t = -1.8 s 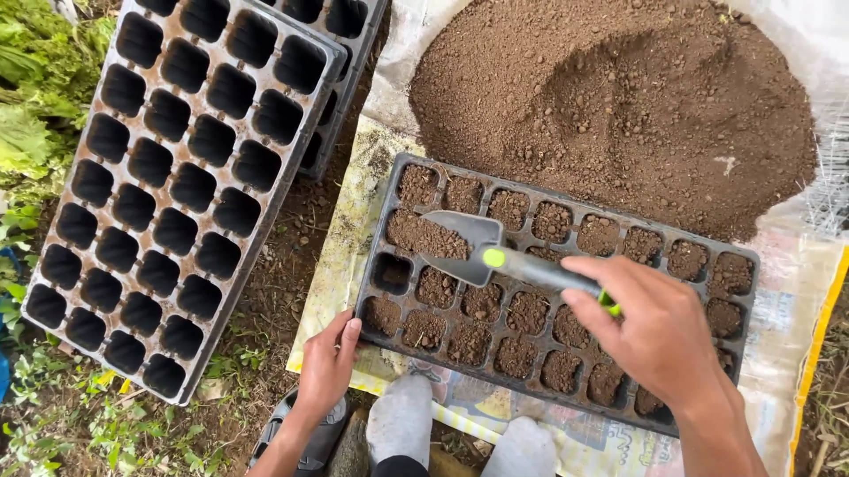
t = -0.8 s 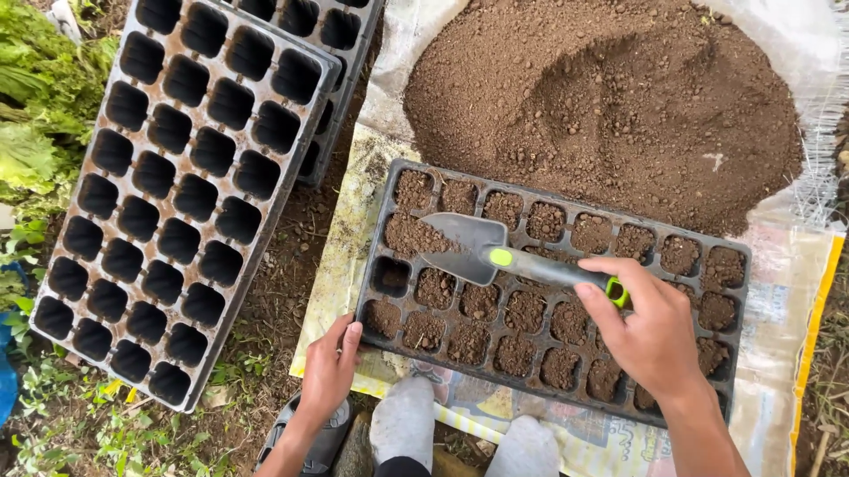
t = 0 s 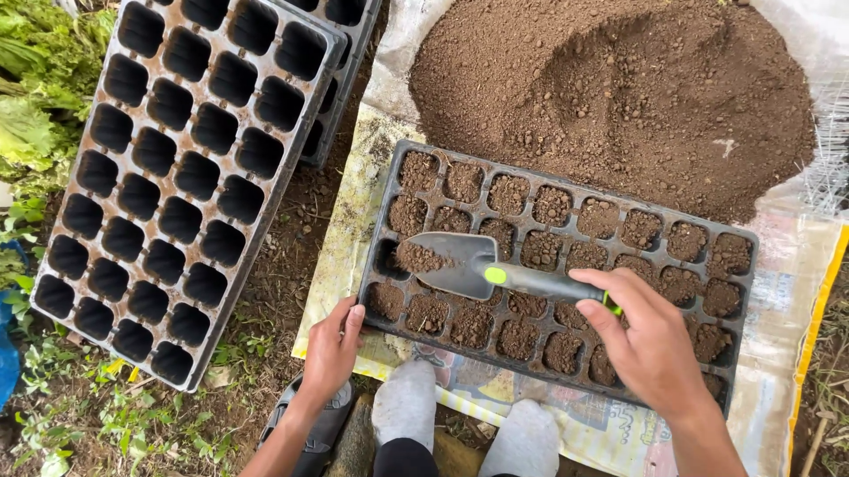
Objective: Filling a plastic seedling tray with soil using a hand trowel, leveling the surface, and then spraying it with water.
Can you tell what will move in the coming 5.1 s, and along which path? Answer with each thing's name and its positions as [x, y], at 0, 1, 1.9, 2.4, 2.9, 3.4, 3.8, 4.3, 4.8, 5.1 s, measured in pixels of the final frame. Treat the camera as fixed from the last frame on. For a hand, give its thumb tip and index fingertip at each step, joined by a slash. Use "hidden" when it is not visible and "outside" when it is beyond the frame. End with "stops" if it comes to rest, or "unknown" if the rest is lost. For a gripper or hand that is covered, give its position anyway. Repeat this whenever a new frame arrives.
gray hand trowel with green accents: [504, 277] [690, 200] [646, 179] [646, 192] [674, 188] [557, 280] [499, 315] [478, 333] [479, 322] [472, 318]
right hand: [586, 306]/[575, 273] [769, 263]/[769, 263] [645, 258]/[657, 226] [646, 268]/[660, 235] [676, 270]/[687, 234] [614, 349]/[606, 304] [572, 364]/[550, 324] [546, 372]/[525, 332] [548, 354]/[537, 326] [538, 340]/[528, 318]

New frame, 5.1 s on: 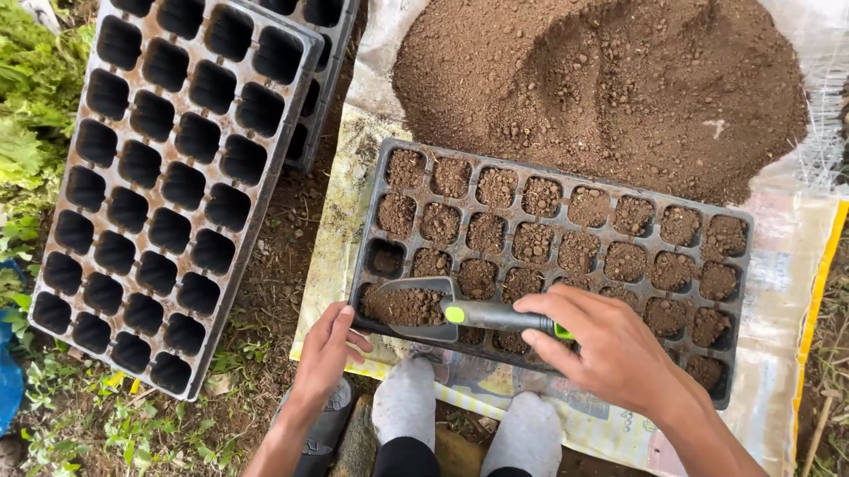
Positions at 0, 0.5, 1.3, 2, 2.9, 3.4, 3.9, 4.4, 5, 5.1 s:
gray hand trowel with green accents: [464, 314] [467, 308] [473, 301] [469, 298] [477, 306] [474, 305] [490, 317] [517, 319] [475, 294] [471, 293]
left hand: [346, 308]/[348, 299] [344, 306]/[347, 297] [345, 307]/[347, 298] [348, 311]/[350, 301] [350, 305]/[354, 326] [345, 300]/[351, 326] [350, 302]/[348, 330] [372, 292]/[343, 328] [364, 299]/[347, 329] [361, 299]/[343, 329]
right hand: [531, 334]/[521, 312] [535, 325]/[523, 302] [543, 311]/[547, 286] [538, 311]/[537, 286] [554, 316]/[552, 296] [553, 309]/[556, 288] [570, 336]/[566, 323] [602, 355]/[581, 339] [546, 336]/[546, 302] [546, 333]/[548, 301]

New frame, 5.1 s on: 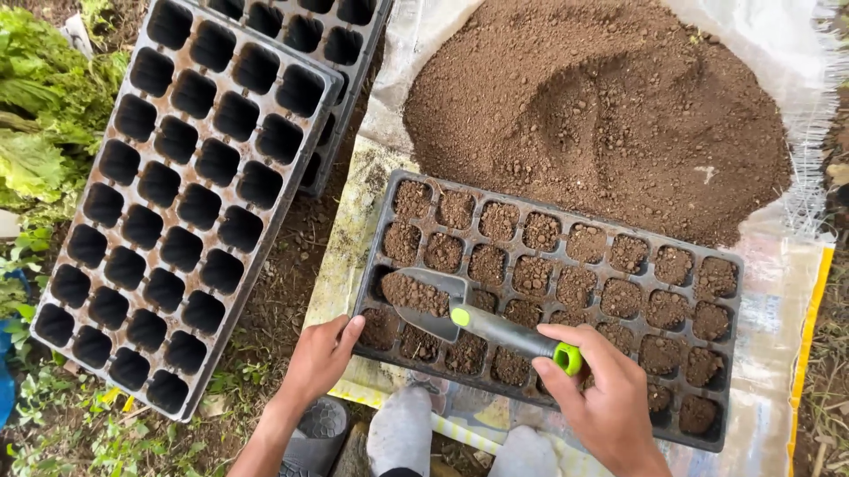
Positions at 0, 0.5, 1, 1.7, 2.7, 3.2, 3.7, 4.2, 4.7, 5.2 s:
gray hand trowel with green accents: [470, 321] [468, 313] [578, 284] [638, 194] [634, 192] [613, 180] [639, 209] [611, 190] [606, 189] [615, 217]
left hand: [362, 323]/[342, 353] [354, 317]/[342, 352] [379, 309]/[379, 276] [388, 316]/[384, 275] [355, 314]/[363, 285] [361, 321]/[359, 287] [356, 335]/[355, 302] stops
right hand: [541, 362]/[543, 330] [524, 366]/[532, 320] [685, 343]/[663, 330] [637, 257]/[644, 228] [657, 266]/[660, 234] [627, 240]/[629, 209] [674, 278]/[670, 238] [642, 247]/[640, 217] [638, 249]/[634, 216] [648, 294]/[643, 253]

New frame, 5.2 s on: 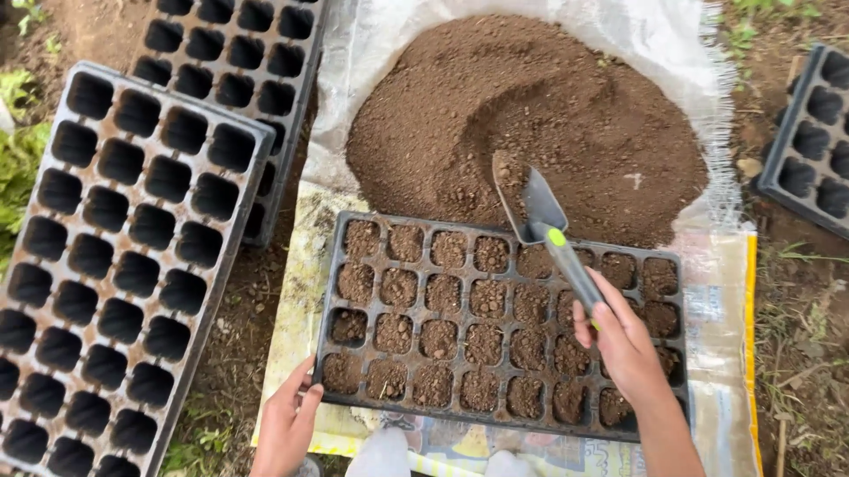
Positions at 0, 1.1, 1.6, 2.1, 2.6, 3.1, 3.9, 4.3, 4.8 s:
gray hand trowel with green accents: [554, 237] [430, 371] [438, 368] [433, 356] [424, 349] [397, 349] [442, 331] [561, 253] [550, 225]
left hand: [318, 385]/[312, 358] [362, 401]/[342, 347] [357, 385]/[329, 334] [348, 380]/[327, 332] [348, 381]/[311, 330] [351, 382]/[320, 333] [351, 374]/[332, 327] [358, 372]/[337, 328] [364, 373]/[349, 327]
right hand: [594, 308]/[585, 268] [508, 406]/[475, 371] [519, 408]/[486, 372] [508, 378]/[494, 359] [494, 368]/[479, 343] [441, 369]/[445, 338] [520, 360]/[512, 325] [655, 286]/[637, 275] [617, 266]/[603, 252]

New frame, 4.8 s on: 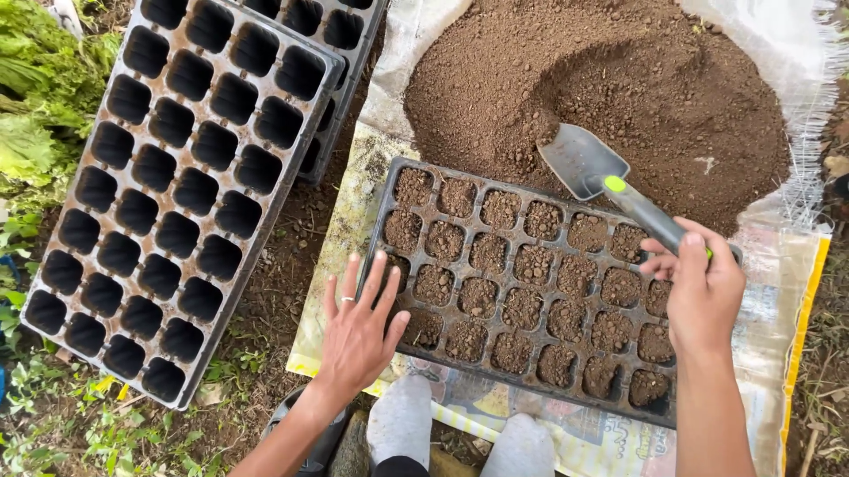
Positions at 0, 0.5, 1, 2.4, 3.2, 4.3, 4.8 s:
gray hand trowel with green accents: [621, 189] [609, 229] [500, 295] [510, 278] [515, 266] [506, 227] [533, 233]
left hand: [407, 313]/[397, 267] [406, 313]/[394, 270] [384, 313]/[374, 272] [412, 324]/[400, 283] [420, 277]/[410, 234] [417, 275]/[407, 235] [436, 234]/[418, 193]
right hand: [691, 239]/[674, 224] [695, 288]/[671, 271] [593, 318]/[572, 297] [596, 318]/[583, 295] [603, 309]/[591, 288] [581, 270]/[573, 249] [616, 280]/[599, 259]

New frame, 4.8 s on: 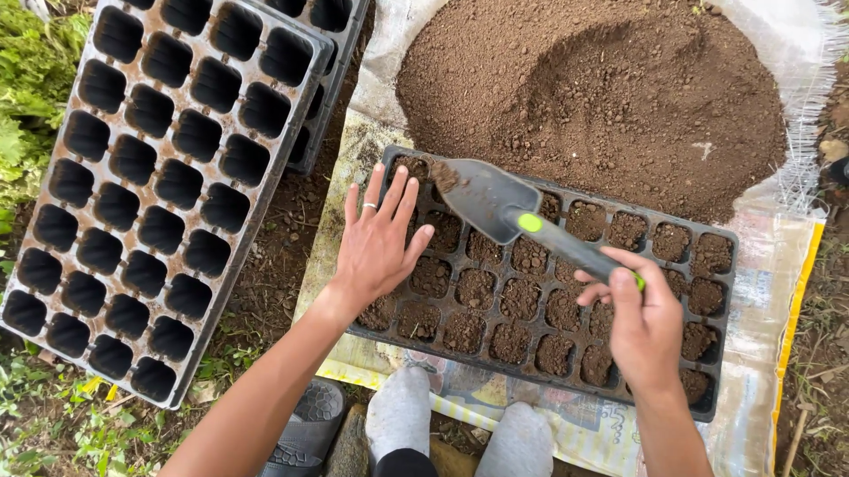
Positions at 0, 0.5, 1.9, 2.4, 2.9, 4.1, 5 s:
gray hand trowel with green accents: [533, 224] [550, 269] [612, 233] [544, 264] [590, 254] [649, 231] [592, 253]
left hand: [432, 226]/[413, 183] [433, 227]/[418, 179] [435, 288]/[431, 242] [441, 285]/[435, 236] [465, 283]/[454, 229] [471, 282]/[470, 240] [437, 269]/[434, 236]
right hand: [619, 272]/[601, 250] [634, 325]/[628, 289] [689, 293]/[669, 272] [628, 314]/[619, 284] [674, 313]/[660, 287] [647, 310]/[659, 282] [639, 346]/[628, 306]

